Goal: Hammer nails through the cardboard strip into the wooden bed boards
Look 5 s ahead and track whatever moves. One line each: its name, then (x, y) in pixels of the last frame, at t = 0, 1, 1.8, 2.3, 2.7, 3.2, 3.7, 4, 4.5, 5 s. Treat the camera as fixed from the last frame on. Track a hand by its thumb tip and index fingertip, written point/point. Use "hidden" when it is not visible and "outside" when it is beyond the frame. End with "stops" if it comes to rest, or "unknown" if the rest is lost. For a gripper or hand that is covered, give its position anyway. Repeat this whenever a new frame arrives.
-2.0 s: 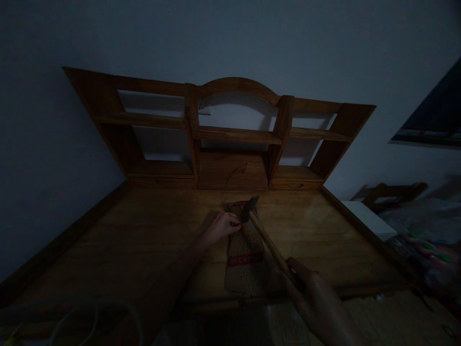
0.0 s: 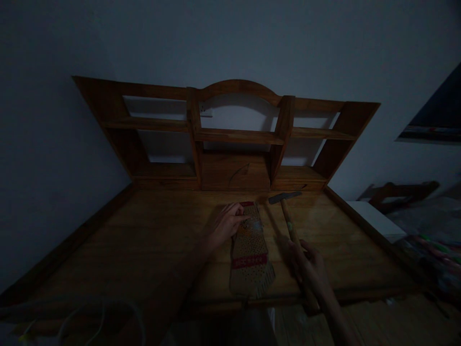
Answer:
small metal nail: hidden (245, 213) (247, 227) (247, 225) (246, 225) (245, 226) (242, 219) (243, 223) stops
left hand: (243, 220)/(253, 219) (242, 213)/(245, 213) (246, 228)/(248, 227) (245, 224)/(246, 225) (245, 225)/(246, 226) (245, 226)/(246, 229) (241, 218)/(242, 219) (243, 223)/(244, 223) (244, 224)/(245, 224) (245, 226)/(246, 227)
right hand: (293, 243)/(291, 250) (292, 242)/(291, 251) (291, 240)/(292, 250) (290, 239)/(290, 249) (290, 239)/(290, 249) (292, 262)/(293, 255) (296, 267)/(295, 266) (303, 269)/(305, 267) (303, 268)/(302, 267) (299, 269)/(300, 266)

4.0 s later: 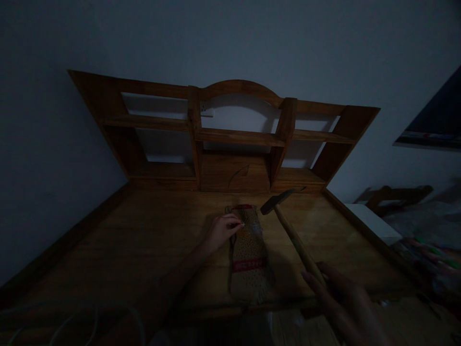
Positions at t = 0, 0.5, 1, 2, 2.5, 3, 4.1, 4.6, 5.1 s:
wooden-handled hammer: (297, 244) (297, 244) (292, 245) (278, 249) (280, 248) (293, 242) (302, 241) (304, 242) (306, 243)
small metal nail: hidden hidden hidden hidden hidden hidden hidden (219, 216) (232, 222)
left hand: (243, 225)/(244, 226) (244, 226)/(245, 226) (245, 228)/(246, 229) (243, 228)/(245, 232) (242, 228)/(246, 227) (240, 228)/(252, 218) (226, 219)/(225, 211) (228, 214)/(225, 210) (228, 212)/(224, 214)
right hand: (306, 274)/(307, 271) (306, 273)/(304, 271) (302, 274)/(301, 271) (287, 273)/(285, 273) (288, 270)/(287, 271) (298, 266)/(298, 261) (303, 252)/(299, 257) stops

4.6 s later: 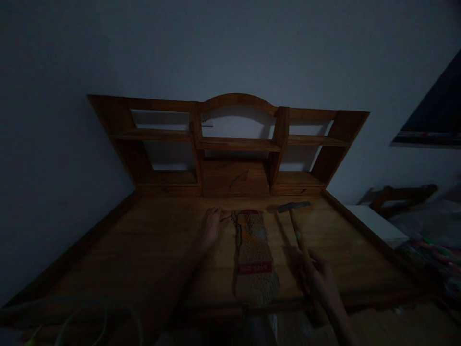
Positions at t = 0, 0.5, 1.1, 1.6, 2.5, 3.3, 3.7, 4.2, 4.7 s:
wooden-handled hammer: (301, 242) (303, 244) (302, 242) (301, 243) (289, 251) (284, 254) (284, 257) (282, 260) (283, 262)
small metal nail: (220, 220) (233, 226) (251, 234) (251, 235) (251, 237) stops
left hand: (229, 218)/(226, 215) (228, 216)/(224, 218) (251, 237)/(250, 236) (251, 236)/(251, 236) (250, 238)/(251, 240) stops
right hand: (301, 252)/(299, 258) (303, 253)/(299, 259) (302, 251)/(300, 260) (300, 251)/(297, 259) (300, 286)/(298, 276) (301, 288)/(293, 275) (303, 292)/(292, 276) (304, 292)/(292, 283) (303, 294)/(294, 288)

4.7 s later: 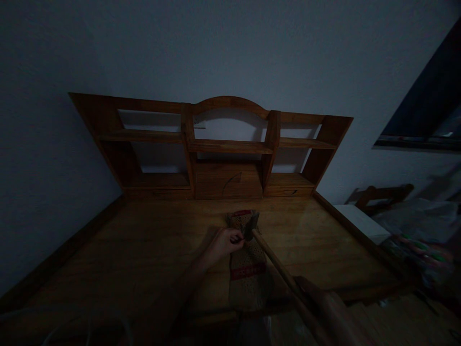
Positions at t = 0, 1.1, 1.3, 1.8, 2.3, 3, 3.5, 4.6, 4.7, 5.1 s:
wooden-handled hammer: (276, 262) (284, 257) (280, 258) (276, 259) (274, 260) (282, 262) (278, 260) (275, 262) (276, 261) (283, 255)
right hand: (295, 293)/(287, 288) (297, 286)/(293, 285) (297, 288)/(291, 282) (293, 290)/(288, 291) (291, 291)/(282, 284) (297, 294)/(291, 285) (294, 293)/(287, 285) (294, 297)/(284, 287) (292, 295)/(282, 285) (295, 283)/(290, 277)

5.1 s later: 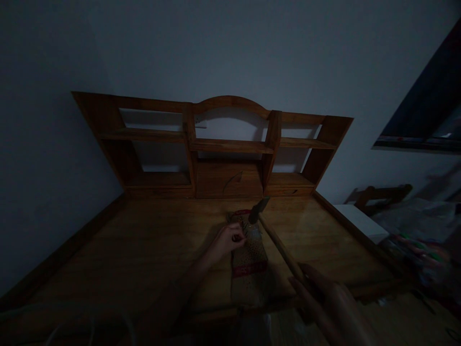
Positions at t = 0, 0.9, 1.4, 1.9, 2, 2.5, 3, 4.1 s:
wooden-handled hammer: (284, 253) (287, 250) (286, 250) (283, 249) (283, 250) (283, 249) (271, 252) (286, 245)
left hand: (246, 240)/(246, 243) (247, 234)/(253, 229) (246, 233)/(248, 234) (246, 234)/(249, 236) (246, 233)/(248, 235) (246, 234)/(248, 234) (244, 234)/(246, 237) (238, 231)/(251, 224)
right hand: (296, 280)/(290, 274) (296, 271)/(292, 269) (295, 272)/(291, 271) (293, 273)/(286, 267) (293, 272)/(288, 268) (293, 271)/(287, 268) (283, 274)/(277, 275) (292, 260)/(286, 262)

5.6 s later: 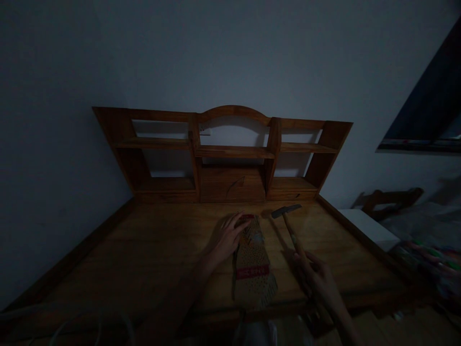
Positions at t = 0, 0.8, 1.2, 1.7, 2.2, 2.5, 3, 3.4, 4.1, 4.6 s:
left hand: (235, 234)/(252, 221) (236, 234)/(250, 220) (237, 233)/(249, 218) (238, 234)/(250, 218) (241, 236)/(255, 220) (244, 241)/(259, 230) (243, 243)/(260, 232) (242, 245)/(260, 234) (246, 238)/(252, 235) (242, 231)/(246, 232)

